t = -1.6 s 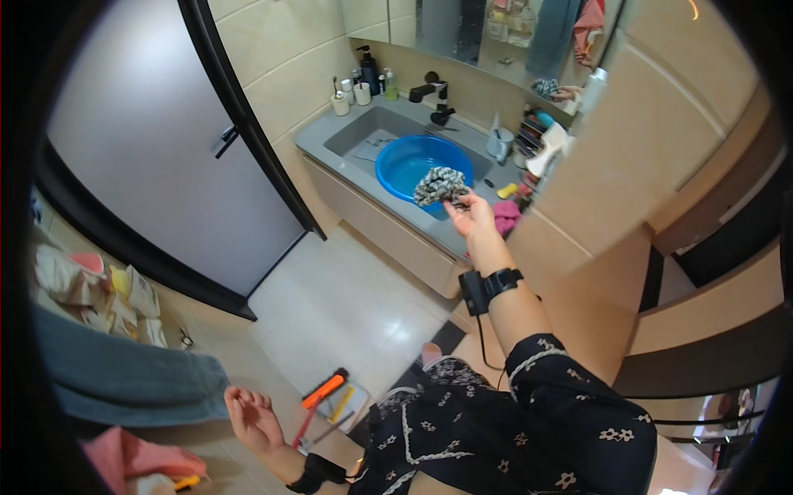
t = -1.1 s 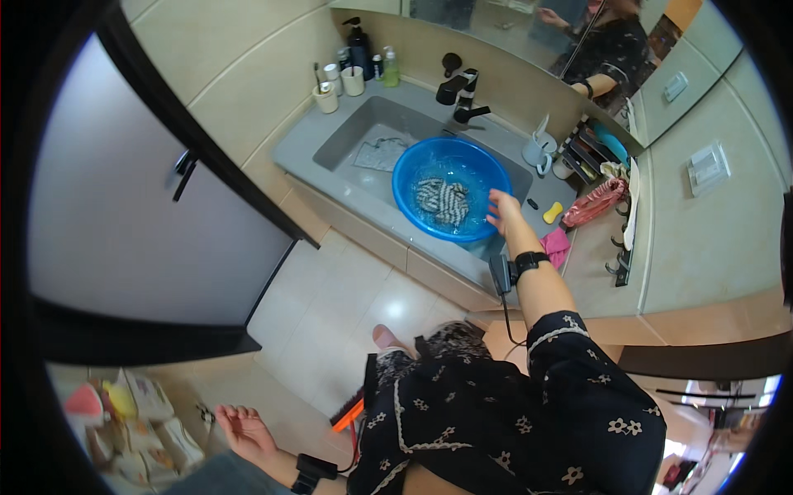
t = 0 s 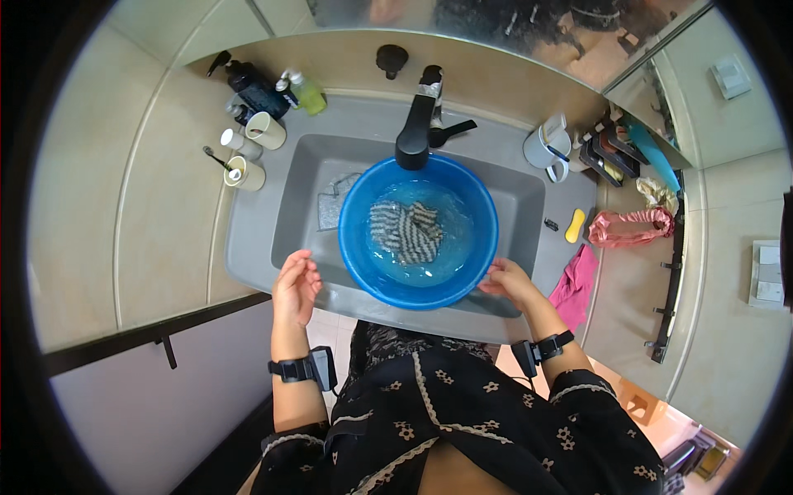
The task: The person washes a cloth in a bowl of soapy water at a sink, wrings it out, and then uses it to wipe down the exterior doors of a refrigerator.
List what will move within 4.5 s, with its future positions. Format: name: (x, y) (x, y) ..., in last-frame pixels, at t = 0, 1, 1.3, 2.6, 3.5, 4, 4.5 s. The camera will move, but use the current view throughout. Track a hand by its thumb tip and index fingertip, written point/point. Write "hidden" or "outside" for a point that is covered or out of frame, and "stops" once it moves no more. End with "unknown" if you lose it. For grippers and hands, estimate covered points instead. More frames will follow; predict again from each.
gray and white striped cloth: (406, 231) (402, 228) (390, 231) (378, 236) (407, 226) (373, 241) (400, 254)
left hand: (300, 257)/(305, 249) (380, 228)/(369, 228) (381, 220)/(401, 232) (370, 217)/(393, 224) (382, 225)/(375, 227) (369, 212)/(384, 223) (389, 214)/(404, 223)
right hand: (486, 271)/(481, 263) (426, 216)/(440, 198) (384, 240)/(399, 232) (364, 233)/(374, 228) (445, 218)/(444, 213) (362, 243)/(369, 237) (400, 214)/(405, 224)

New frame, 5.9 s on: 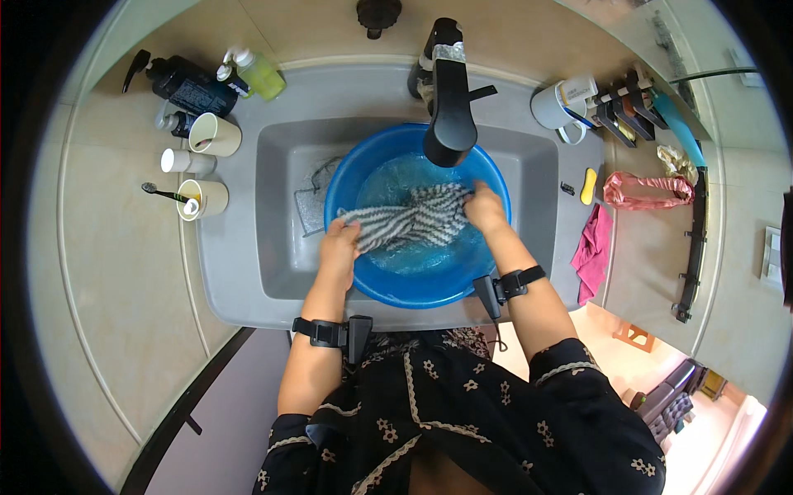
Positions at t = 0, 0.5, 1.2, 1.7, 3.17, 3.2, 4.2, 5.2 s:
gray and white striped cloth: (411, 220) (376, 226) (410, 212) (411, 216) (430, 234) (429, 235) (428, 231) (244, 233)
blue plastic basin: (418, 215) (418, 215) (418, 215) (418, 215) (418, 215) (418, 215) (418, 215) (518, 221)
left hand: (354, 215)/(349, 203) (373, 206)/(392, 216) (357, 192)/(363, 200) (418, 229)/(407, 234) (400, 204)/(410, 216) (394, 203)/(404, 214) (411, 202)/(427, 207) (191, 201)/(208, 200)
right hand: (468, 191)/(475, 176) (377, 242)/(389, 219) (452, 181)/(441, 191) (412, 198)/(427, 193) (439, 199)/(443, 212) (441, 200)/(446, 214) (434, 188)/(438, 195) (561, 237)/(573, 229)

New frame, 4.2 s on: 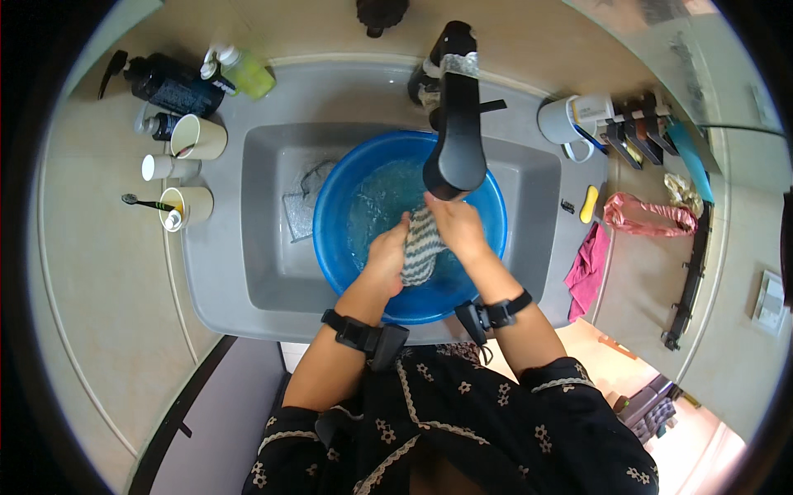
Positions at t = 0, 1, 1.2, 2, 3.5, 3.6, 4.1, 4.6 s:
gray and white striped cloth: (421, 245) (229, 259) (229, 257) (213, 253) (401, 243) (405, 255) (416, 260) (422, 257)
blue plastic basin: (410, 228) (518, 247) (534, 244) (542, 226) (429, 215) stops
left hand: (406, 215)/(422, 220) (171, 223)/(188, 227) (166, 220)/(184, 223) (162, 221)/(177, 221) (386, 231)/(389, 223) (398, 230)/(402, 226) (424, 234)/(415, 244) (426, 234)/(425, 244)
right hand: (430, 200)/(433, 206) (560, 267)/(573, 258) (573, 276)/(586, 276) (591, 297)/(597, 296) (432, 237)/(421, 211) (438, 240)/(431, 221) (435, 250)/(445, 237) (474, 235)/(471, 231)

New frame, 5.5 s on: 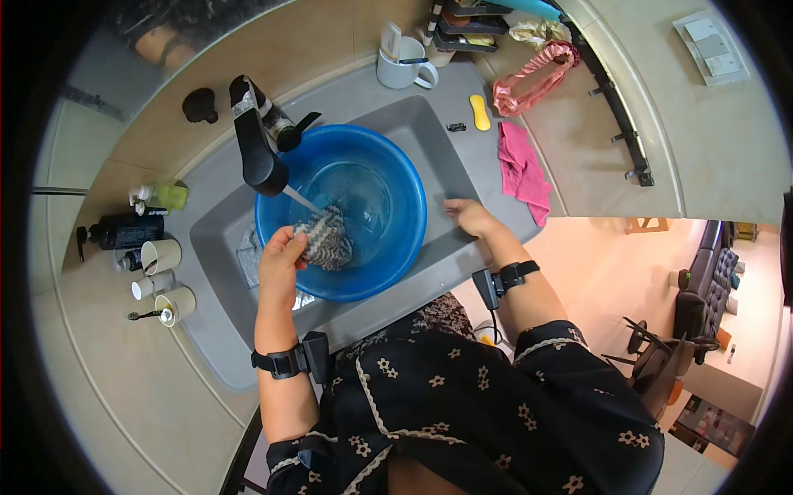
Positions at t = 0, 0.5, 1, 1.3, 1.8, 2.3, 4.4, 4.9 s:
gray and white striped cloth: (326, 239) (323, 222) (329, 226) (333, 228) (334, 226) (335, 223) (359, 255) (334, 241)
left hand: (303, 229)/(306, 233) (296, 207)/(302, 203) (307, 222)/(324, 213) (304, 213)/(328, 208) (312, 225)/(328, 218) (337, 252)/(334, 249) (326, 232)/(340, 230) (300, 245)/(325, 241)
right hand: (449, 218)/(442, 201) (317, 175)/(317, 187) (292, 230)/(311, 227) (305, 179)/(317, 188) (301, 241)/(308, 231) (321, 161)/(333, 175) (327, 237)/(334, 232) (323, 228)/(321, 200)

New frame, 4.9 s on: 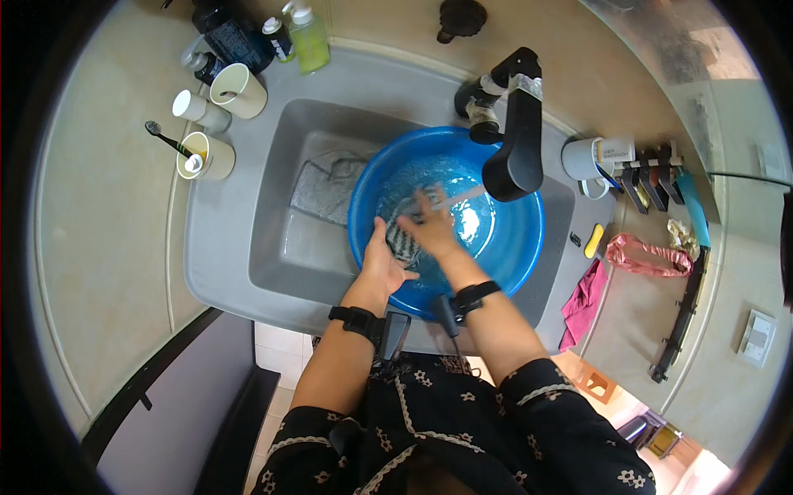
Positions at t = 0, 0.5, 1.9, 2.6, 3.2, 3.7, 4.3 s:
gray and white striped cloth: (405, 235) (418, 246) (468, 260) (447, 225) (393, 240) (407, 262) (395, 249)
left hand: (378, 215)/(393, 225) (397, 219)/(410, 226) (448, 237)/(449, 252) (398, 246)/(395, 240) (375, 206)/(402, 218) (411, 222)/(425, 229) (374, 221)/(403, 228)
right hand: (404, 215)/(421, 189) (403, 235)/(410, 234) (492, 246)/(471, 214) (496, 265)/(499, 254) (382, 239)/(395, 223) (406, 233)/(413, 237) (385, 235)/(394, 216)

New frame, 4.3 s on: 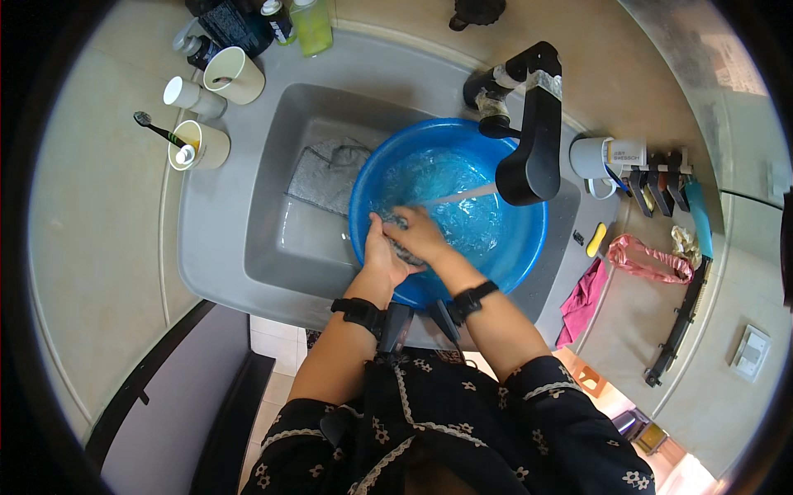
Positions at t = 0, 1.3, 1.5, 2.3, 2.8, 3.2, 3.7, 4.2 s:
gray and white striped cloth: (400, 239) (401, 238) (423, 238) (415, 192) (428, 257) (437, 233) (443, 210) (411, 243)
left hand: (381, 209)/(409, 217) (384, 197)/(413, 209) (408, 203)/(425, 217) (399, 202)/(392, 208) (419, 212)/(423, 215) (418, 201)/(421, 202) (413, 207)/(395, 196) (400, 212)/(430, 226)
right hand: (391, 224)/(401, 204) (394, 229)/(401, 218) (405, 241)/(414, 238) (418, 211)/(438, 183) (412, 254)/(424, 258) (458, 221)/(459, 213) (486, 165)/(485, 166) (400, 259)/(414, 247)

